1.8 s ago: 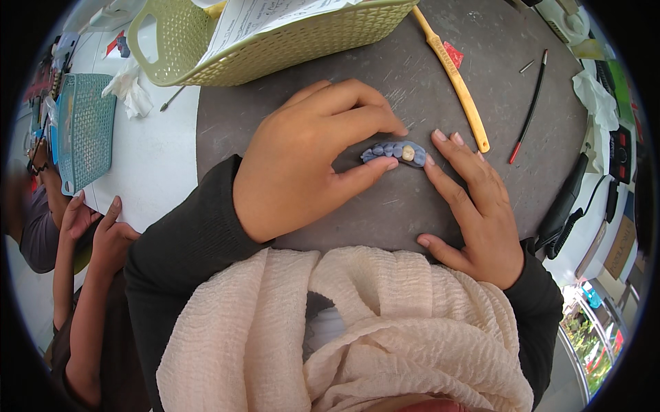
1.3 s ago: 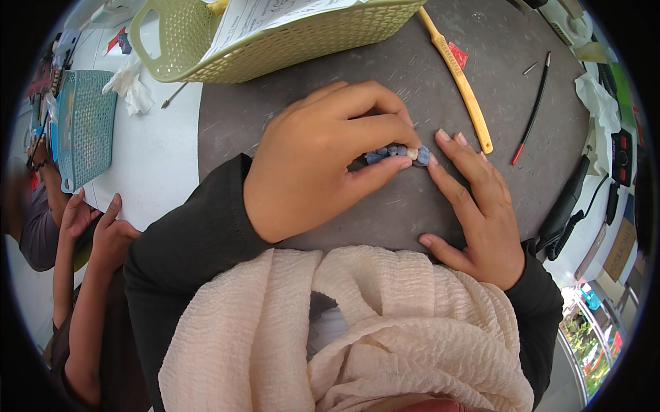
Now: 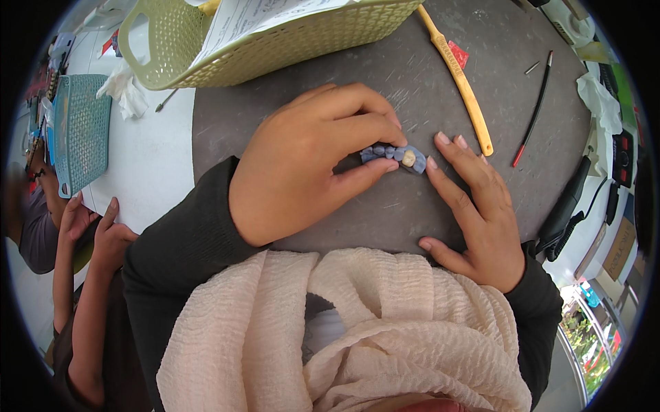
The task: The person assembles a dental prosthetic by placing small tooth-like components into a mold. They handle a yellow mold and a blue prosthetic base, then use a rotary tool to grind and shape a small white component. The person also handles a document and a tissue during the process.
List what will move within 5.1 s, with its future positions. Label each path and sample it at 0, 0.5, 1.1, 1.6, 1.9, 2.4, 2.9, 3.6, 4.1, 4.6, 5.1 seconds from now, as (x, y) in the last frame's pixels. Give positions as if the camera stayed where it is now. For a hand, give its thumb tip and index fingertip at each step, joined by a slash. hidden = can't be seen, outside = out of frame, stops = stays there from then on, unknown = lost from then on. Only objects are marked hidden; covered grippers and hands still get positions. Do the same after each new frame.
blue dental model with white crown: (395, 157) (394, 157) (394, 157) (395, 158) (395, 158) (399, 148) (400, 152) (402, 138) stops

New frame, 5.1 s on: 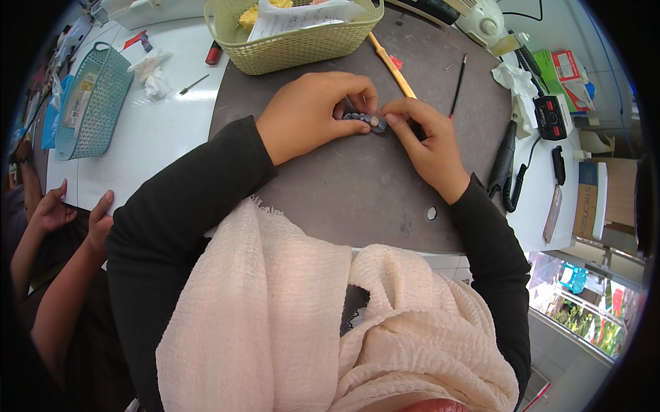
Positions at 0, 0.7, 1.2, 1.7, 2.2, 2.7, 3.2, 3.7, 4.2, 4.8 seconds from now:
left hand: (364, 130)/(366, 108) (367, 128)/(370, 113) (371, 128)/(370, 113) (363, 136)/(372, 106) (363, 133)/(377, 86) (357, 131)/(372, 101) (362, 139)/(373, 114) (358, 133)/(376, 112) (362, 124)/(376, 108) (359, 120)/(365, 111)
right hand: (390, 120)/(384, 113) (391, 121)/(387, 117) (389, 123)/(387, 119) (385, 128)/(385, 114) (377, 133)/(379, 121) (377, 136)/(378, 116) stops

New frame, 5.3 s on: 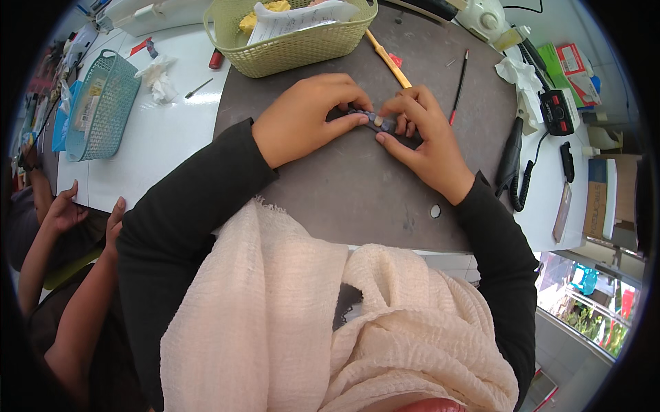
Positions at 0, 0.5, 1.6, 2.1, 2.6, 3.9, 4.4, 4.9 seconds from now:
right hand: (384, 137)/(384, 117) (383, 138)/(380, 118) (384, 137)/(382, 113) (387, 139)/(384, 116) (387, 138)/(385, 116) (397, 137)/(387, 124) (397, 136)/(388, 116) (404, 138)/(414, 134)

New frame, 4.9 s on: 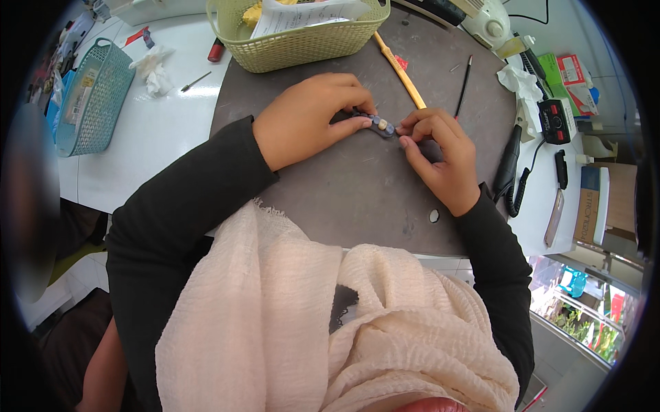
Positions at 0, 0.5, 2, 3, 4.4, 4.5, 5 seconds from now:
blue dental model with white crown: (376, 124) (385, 84) hidden hidden (186, 26) stops
yellow dental mold: (254, 13) (254, 13) (254, 13) (254, 13) outside outside outside
left hand: (364, 122)/(368, 112) (357, 83)/(374, 70) (260, 19)/outside (242, 1)/outside (291, 51)/(276, 41) (294, 51)/(278, 41) (288, 58)/(277, 31)
right hand: (406, 142)/(416, 139) (409, 139)/(410, 130) (404, 154)/(401, 138) (404, 150)/(408, 135) outside outside outside

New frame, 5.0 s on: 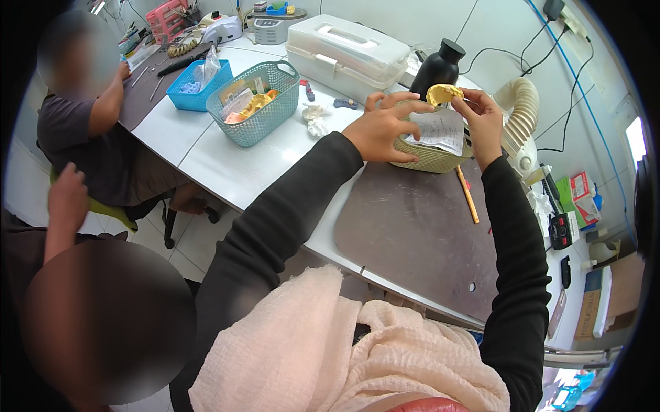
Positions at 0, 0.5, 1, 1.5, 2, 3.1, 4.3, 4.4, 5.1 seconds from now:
yellow dental mold: (444, 95) (495, 147) (455, 230) (451, 238) (450, 240) (452, 231) (455, 230) (455, 233) (446, 234)
left hand: (410, 162)/(410, 143) (455, 201)/(460, 136) (443, 237)/(453, 218) (448, 226)/(458, 219) (447, 226)/(455, 220) (438, 241)/(457, 209) (440, 233)/(464, 214) (441, 236)/(461, 217) (444, 251)/(459, 221)
right hand: (455, 99)/(457, 92) (501, 153)/(501, 154) (458, 237)/(463, 231) (460, 242)/(462, 229) (460, 241)/(462, 229) (466, 236)/(464, 223) (466, 241)/(473, 218) (461, 245)/(470, 223) (458, 242)/(465, 223)

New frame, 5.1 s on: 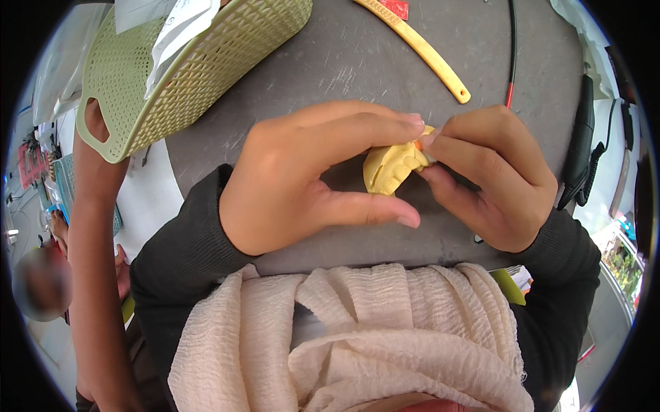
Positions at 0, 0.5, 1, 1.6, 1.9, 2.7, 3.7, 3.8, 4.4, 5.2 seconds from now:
yellow dental mold: (397, 162) (400, 153) (400, 149) (408, 140) (406, 141) (406, 140) (405, 140) (404, 142) (405, 136) (406, 121)
left hand: (392, 228)/(415, 129) (401, 204)/(414, 118) (396, 174)/(415, 121) (388, 127)/(397, 105) (388, 127)/(393, 103) (387, 128)/(398, 103) (395, 177)/(431, 87) (396, 180)/(431, 93) unknown
right hand: (434, 167)/(431, 141) (441, 160)/(437, 135) (440, 159)/(439, 136) (422, 134)/(426, 116) (420, 135)/(421, 111) (423, 135)/(425, 117) (434, 128)/(436, 110) (435, 127)/(433, 109) (433, 123)/(437, 105) (470, 103)/(466, 46)

